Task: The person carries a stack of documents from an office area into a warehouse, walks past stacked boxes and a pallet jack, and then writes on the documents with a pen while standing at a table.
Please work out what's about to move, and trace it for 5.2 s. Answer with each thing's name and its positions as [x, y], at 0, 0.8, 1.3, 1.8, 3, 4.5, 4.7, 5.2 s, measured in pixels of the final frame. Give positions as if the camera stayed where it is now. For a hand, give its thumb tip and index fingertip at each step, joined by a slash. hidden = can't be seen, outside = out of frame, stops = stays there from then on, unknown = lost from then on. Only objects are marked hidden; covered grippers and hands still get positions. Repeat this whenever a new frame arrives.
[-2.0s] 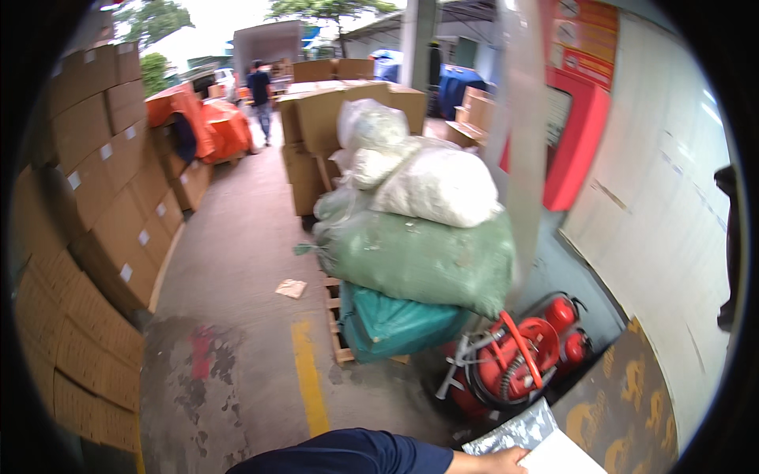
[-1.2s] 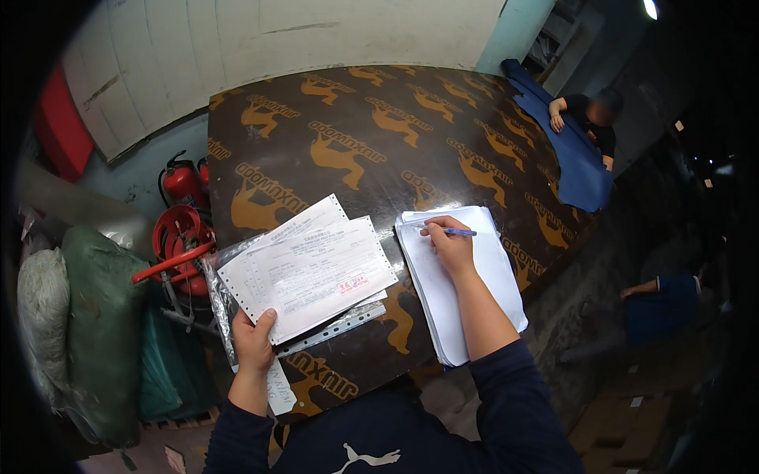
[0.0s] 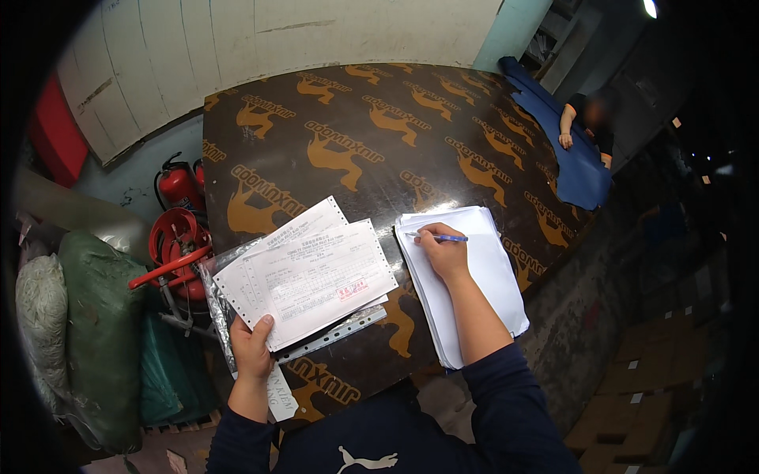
stack of perforated printed forms with red stamps: [308, 276] [310, 276] [309, 276] [309, 276] [290, 256] [517, 405] [512, 397] [369, 259]
blue ballpoint pen: [439, 237] [439, 239] [440, 238] [467, 241] [446, 248] [533, 433] [543, 421] [556, 355]
left hand: [267, 318]/[263, 296] [267, 318]/[263, 297] [266, 318]/[262, 297] [267, 317]/[262, 296] [241, 305]/[235, 303] [496, 389]/[492, 389] [466, 378]/[466, 377] [336, 308]/[326, 303]
right hand: [422, 235]/[420, 235] [422, 235]/[418, 236] [425, 234]/[421, 235] [448, 237]/[442, 239] [436, 241]/[426, 236] [531, 422]/[529, 411] [538, 410]/[537, 398] [555, 346]/[547, 333]

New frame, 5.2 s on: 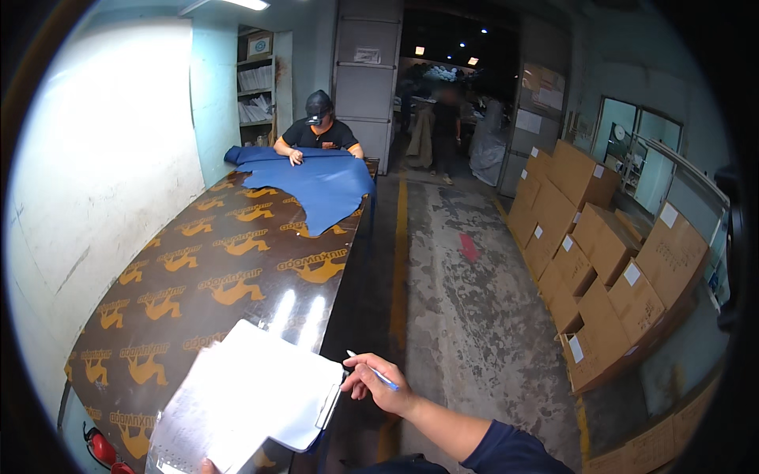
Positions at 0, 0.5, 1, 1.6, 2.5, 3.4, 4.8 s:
stack of perforated printed forms with red stamps: [208, 421] [178, 428] [190, 422] [188, 429] [195, 430] [233, 398] [233, 397]
blue clipboard with white paper stack: [275, 385] [273, 384] [278, 387] [271, 384] [244, 402] stops
blue ballpoint pen: [374, 371] [350, 358] [346, 366] [341, 369] [332, 329] hidden [314, 342]
left hand: [217, 465]/[215, 466] outside [194, 472]/[195, 472] [201, 472]/[200, 468] [199, 473]/[200, 470] [238, 430]/[242, 426] [234, 438]/[230, 434]
right hand: [360, 370]/[348, 365] [333, 369]/[342, 347] [327, 371]/[331, 375] [322, 376]/[321, 378] [314, 332]/[314, 329] [297, 335]/[288, 326] [303, 348]/[299, 339]

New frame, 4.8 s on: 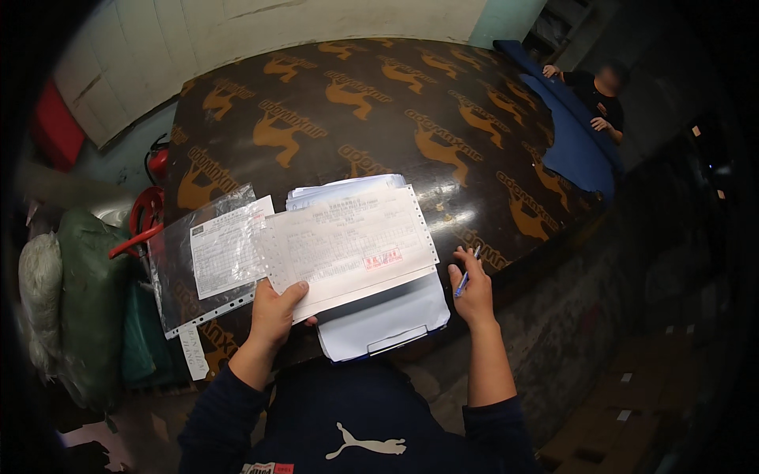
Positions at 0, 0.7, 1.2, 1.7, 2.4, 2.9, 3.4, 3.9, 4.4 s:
stack of perforated printed forms with red stamps: [346, 246] [358, 250] [353, 254] [365, 239] [369, 231] [308, 208] [206, 211] [156, 209] [151, 245]
blue ballpoint pen: [466, 274] [463, 272] [477, 272] [478, 249] [490, 254] [491, 269] [484, 268] [435, 263] [276, 253]
left hand: [303, 284]/[303, 272] [315, 286]/[315, 269] [310, 285]/[312, 276] [318, 281]/[317, 263] [303, 254]/[312, 244] [258, 247]/[260, 237] [166, 248]/[167, 246] [124, 253]/[132, 253] [125, 282]/[133, 282]
right hand: [452, 267]/[457, 255] [450, 272]/[454, 258] [459, 265]/[463, 251] [456, 236]/[455, 223] [465, 234]/[460, 228] [473, 255]/[472, 245] [477, 255]/[471, 243] [421, 252]/[417, 237] [270, 265]/[272, 234]

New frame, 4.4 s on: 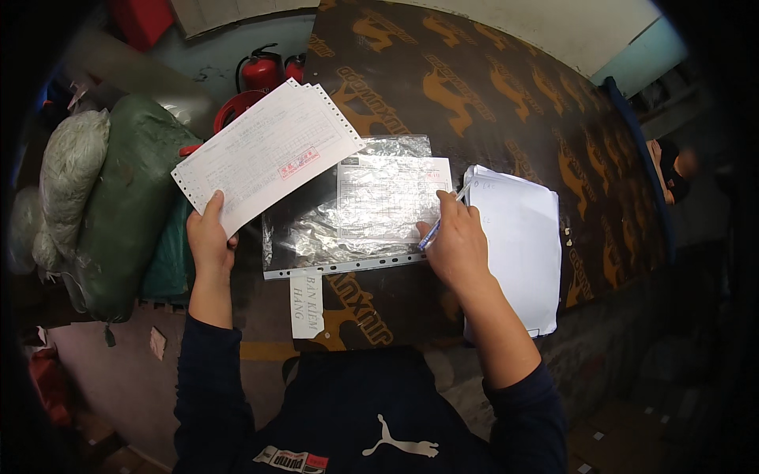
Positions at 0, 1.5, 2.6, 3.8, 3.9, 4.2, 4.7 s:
stack of perforated printed forms with red stamps: [268, 156] [247, 257] [329, 335] [339, 351] [339, 353] [338, 352] [360, 352]
blue ballpoint pen: [441, 220] [508, 267] [528, 369] [499, 378] [499, 381] [496, 421] [498, 374]
clear plastic sleeve with a printed form: [356, 207] [551, 329] [456, 420] outside outside outside [374, 449]
left hand: [215, 192]/[223, 194] [222, 312]/[228, 304] [308, 343]/[318, 337] [323, 359]/[332, 348] [325, 362]/[334, 350] [322, 375]/[339, 341] [343, 362]/[350, 345]
right hand: [429, 230]/[443, 200] [505, 271]/[515, 250] [511, 360]/[515, 339] [477, 373]/[480, 362] [478, 374]/[480, 362] [458, 410]/[463, 402] [483, 362]/[484, 360]

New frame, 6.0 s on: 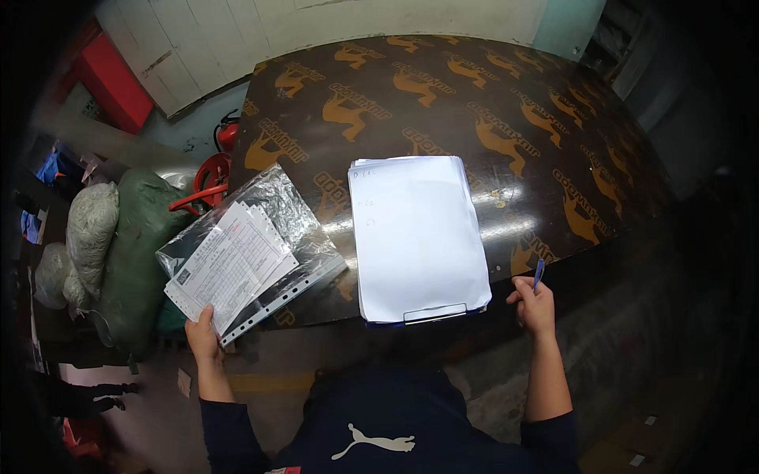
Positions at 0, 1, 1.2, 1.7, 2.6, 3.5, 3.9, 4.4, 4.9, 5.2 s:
stack of perforated printed forms with red stamps: [228, 261] [255, 312] [253, 310] [271, 313] hidden hidden hidden outside outside outside
blue clipboard with white paper stack: [417, 239] [336, 279] [325, 284] [339, 288] [462, 303] [424, 421] outside outside outside outside
blue ballpoint pen: [538, 275] [446, 273] [425, 280] [439, 270] [538, 396] outside outside outside outside outside
clear plastic sleeve with a printed form: [255, 255] [275, 318] [277, 330] [391, 223] [409, 224] [440, 342] [393, 430] outside outside outside
left hand: [207, 307]/[204, 298] [278, 324]/[285, 316] [281, 318]/[286, 309] [311, 326]/[313, 309] [400, 285]/[422, 270] [407, 372]/[420, 367] [352, 447]/[376, 435] outside outside outside
right hand: [518, 280]/[510, 284] [427, 294]/[416, 284] [414, 304]/[409, 300] [430, 298]/[425, 297] [540, 371]/[548, 355] outside outside outside outside outside

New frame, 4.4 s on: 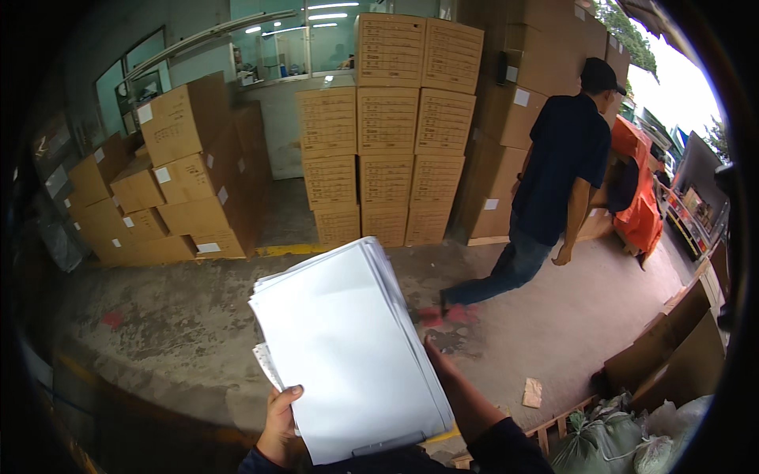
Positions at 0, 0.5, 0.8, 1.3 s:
stack of perforated printed forms with red stamps: [266, 361] [317, 307] [324, 276] hidden
blue clipboard with white paper stack: [350, 350] [384, 313] [387, 290] [435, 257]
blue ballpoint pen: [390, 349] [459, 301] [457, 280] [493, 246]
clear plastic sleeve with a printed form: [304, 391] [449, 270] [447, 253] [484, 220]
left hand: [298, 392]/[302, 370] [344, 335]/[348, 321] [338, 292]/[348, 287] [402, 259]/[401, 251]
right hand: [430, 332]/[406, 341] [438, 304]/[433, 289] [436, 285]/[434, 270] [480, 247]/[476, 238]

